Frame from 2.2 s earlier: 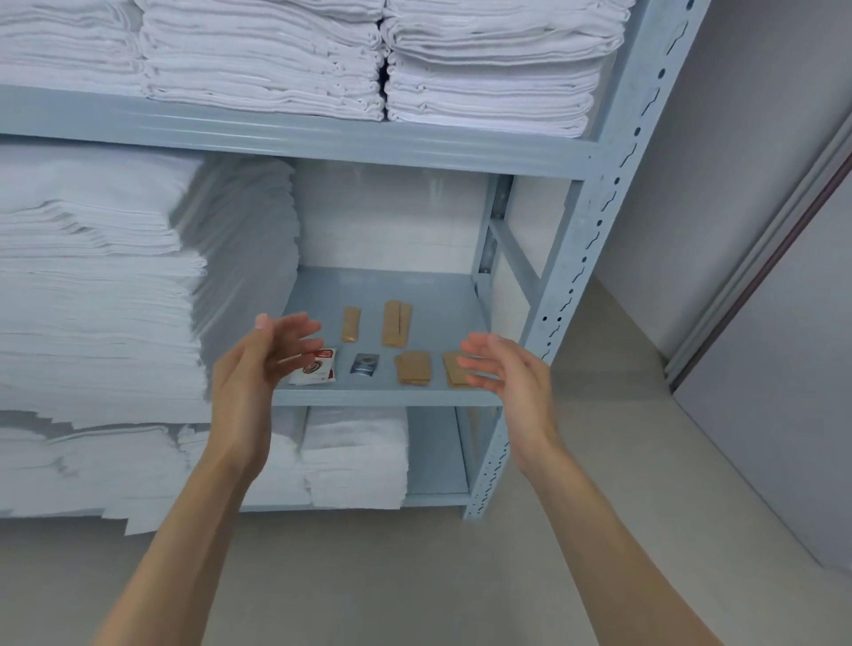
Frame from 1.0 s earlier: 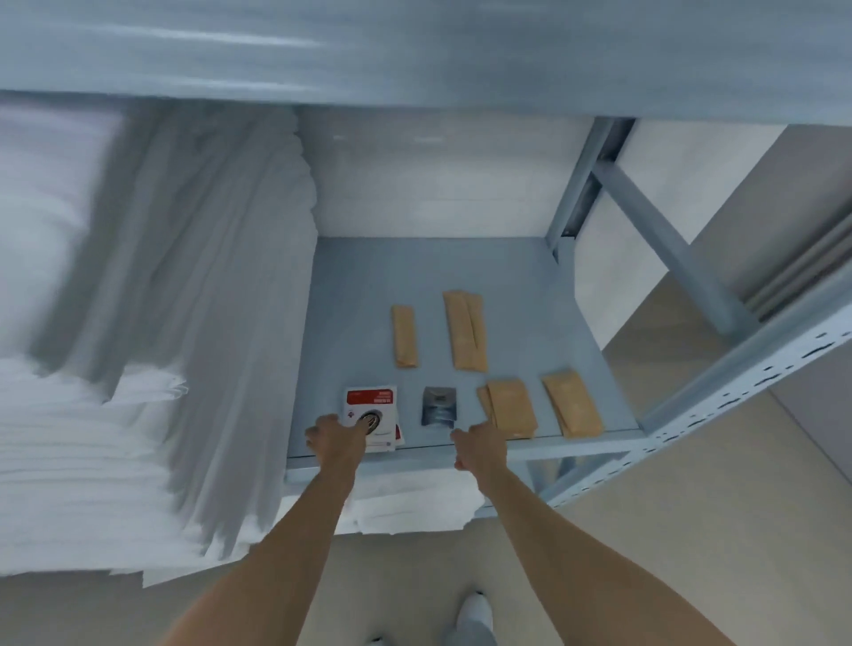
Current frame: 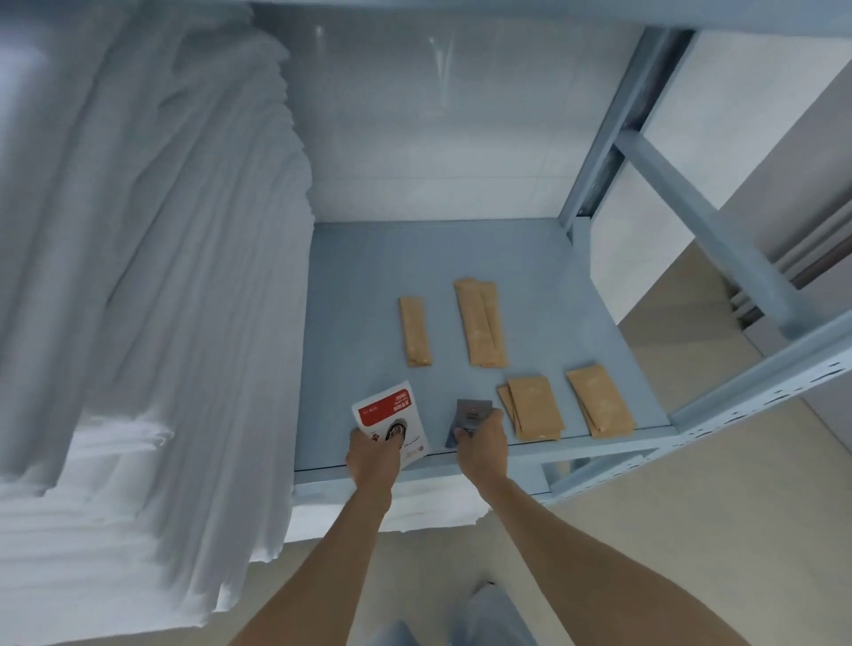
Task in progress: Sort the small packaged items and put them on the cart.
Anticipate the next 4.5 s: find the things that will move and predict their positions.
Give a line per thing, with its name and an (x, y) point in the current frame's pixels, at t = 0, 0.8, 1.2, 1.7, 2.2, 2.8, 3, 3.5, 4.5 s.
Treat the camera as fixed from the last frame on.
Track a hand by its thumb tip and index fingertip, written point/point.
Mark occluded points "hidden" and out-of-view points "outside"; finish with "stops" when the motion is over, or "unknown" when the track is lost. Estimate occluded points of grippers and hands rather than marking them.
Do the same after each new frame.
red and white coffee packets: (391, 425) (638, 544) outside hidden outside outside outside outside outside
small blue-grey tea sachets: (470, 420) (754, 564) outside hidden outside outside outside outside outside
left hand: (402, 432)/(384, 424) (652, 572)/(655, 532) outside unknown
right hand: (462, 435)/(478, 422) (748, 577)/(732, 544) outside unknown

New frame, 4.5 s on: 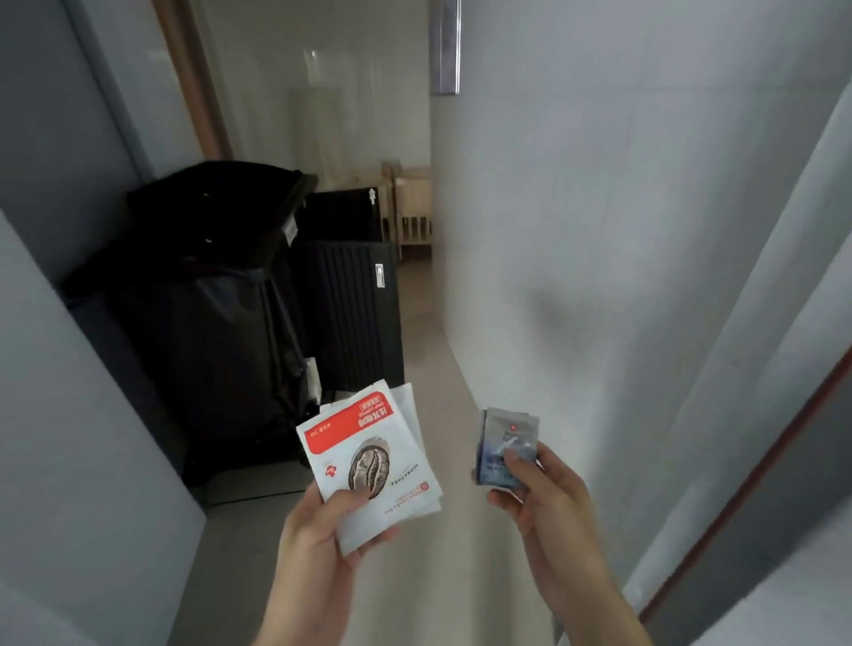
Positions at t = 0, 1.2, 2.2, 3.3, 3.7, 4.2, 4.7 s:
red and white coffee packets: (369, 465) (405, 250) (406, 186) (341, 171) (301, 172) (271, 173) (270, 177)
small blue-grey tea sachets: (507, 449) (442, 245) (427, 187) (330, 183) (299, 183) (268, 189) (273, 216)
left hand: (372, 491)/(381, 457) (404, 247)/(404, 246) (408, 184)/(406, 179) (340, 181)/(336, 178) (300, 184)/(297, 180) (268, 185)/(266, 182) (269, 188)/(265, 187)
right hand: (504, 454)/(494, 437) (442, 244)/(439, 241) (426, 187)/(422, 186) (333, 179)/(330, 175) (302, 180)/(299, 178) (271, 185)/(264, 180) (273, 204)/(269, 208)

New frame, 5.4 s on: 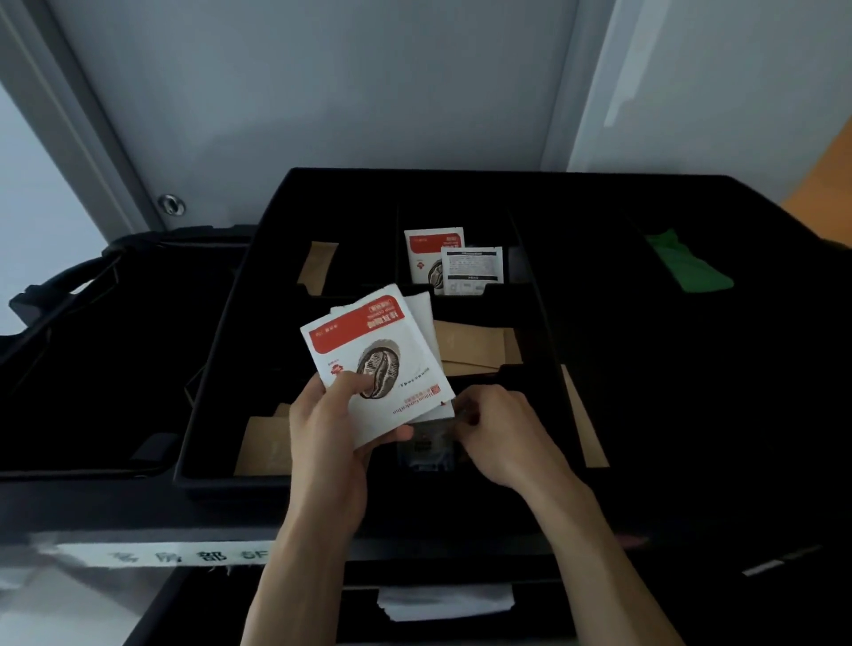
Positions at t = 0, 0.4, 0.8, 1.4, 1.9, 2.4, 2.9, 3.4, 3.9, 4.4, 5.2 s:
red and white coffee packets: (378, 365) (432, 380) (434, 347) (457, 244) (455, 263) (452, 258) (491, 250) hidden hidden hidden hidden
left hand: (373, 379)/(380, 364) (433, 392)/(409, 375) (407, 353)/(404, 344) (435, 247)/(429, 237) (438, 270)/(427, 249) (448, 271)/(437, 254) (396, 212)/(403, 214) outside unknown
right hand: (454, 414)/(447, 397) (447, 367)/(441, 364) (453, 344)/(445, 331) (474, 248)/(486, 238) (467, 282)/(489, 254) (455, 273)/(486, 243) (411, 200)/(408, 183) outside unknown

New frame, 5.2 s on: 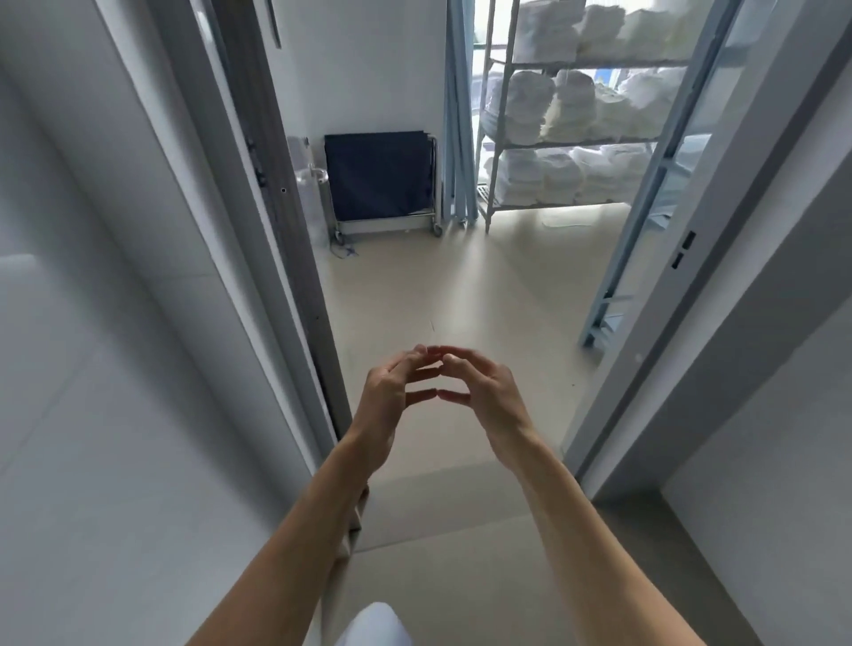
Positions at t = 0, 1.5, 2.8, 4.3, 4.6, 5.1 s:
left hand: (417, 352)/(442, 353) (492, 127)/(499, 127) (608, 98)/(614, 96) (740, 119)/(741, 117) (761, 135)/(761, 135) (761, 181)/(760, 181)
right hand: (444, 358)/(430, 351) (524, 122)/(515, 122) (637, 98)/(634, 95) (750, 121)/(750, 120) (759, 139)/(760, 140) (748, 183)/(748, 183)

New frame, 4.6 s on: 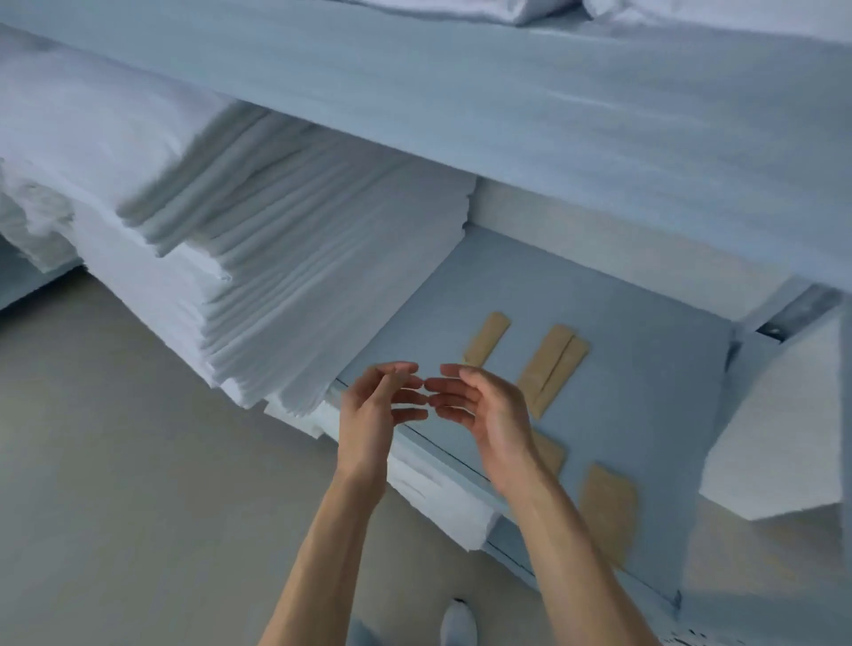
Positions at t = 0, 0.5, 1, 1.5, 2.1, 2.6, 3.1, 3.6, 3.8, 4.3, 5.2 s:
shorter narrow brown paper packets: (486, 340) (486, 340) (486, 340) (488, 351) (533, 378) outside outside hidden hidden hidden hidden
long brown paper packets: (551, 369) (551, 369) (551, 369) (541, 373) (559, 391) outside outside hidden hidden hidden hidden
left hand: (399, 374)/(418, 371) (466, 367)/(472, 369) (484, 358)/(462, 341) (466, 374)/(466, 363) (523, 408)/(528, 412) outside outside unknown
right hand: (461, 370)/(437, 371) (513, 386)/(505, 387) (529, 375)/(565, 383) (523, 393)/(528, 400) (531, 436)/(527, 427) outside unknown

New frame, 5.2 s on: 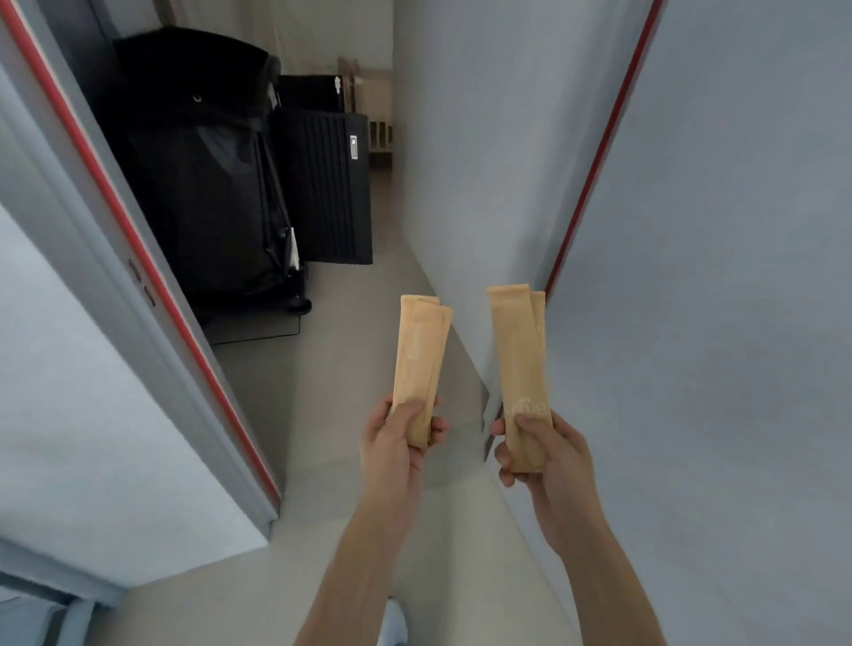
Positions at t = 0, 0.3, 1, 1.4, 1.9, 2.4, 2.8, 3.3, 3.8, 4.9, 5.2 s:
shorter narrow brown paper packets: (421, 369) (414, 235) (387, 122) (377, 111) (370, 77) (374, 65) (374, 63) (337, 57) (297, 60) (282, 40) (254, 37)
long brown paper packets: (520, 377) (482, 239) (435, 123) (411, 111) (391, 75) (395, 61) (390, 59) (353, 55) (305, 51) (276, 32) (249, 27)
left hand: (421, 407)/(424, 401) (415, 258)/(418, 255) (392, 133)/(393, 134) (380, 116)/(381, 119) (370, 82)/(373, 82) (378, 70)/(378, 66) (377, 67)/(378, 66) (341, 59)/(344, 61) (303, 62)/(305, 64) (285, 43)/(281, 40) (258, 42)/(254, 38)
right hand: (515, 424)/(502, 419) (478, 266)/(470, 266) (435, 140)/(428, 142) (413, 121)/(408, 124) (392, 85)/(389, 88) (397, 66)/(394, 72) (393, 64)/(391, 69) (356, 59)/(354, 64) (309, 55)/(309, 60) (280, 33)/(281, 41) (253, 30)/(257, 37)

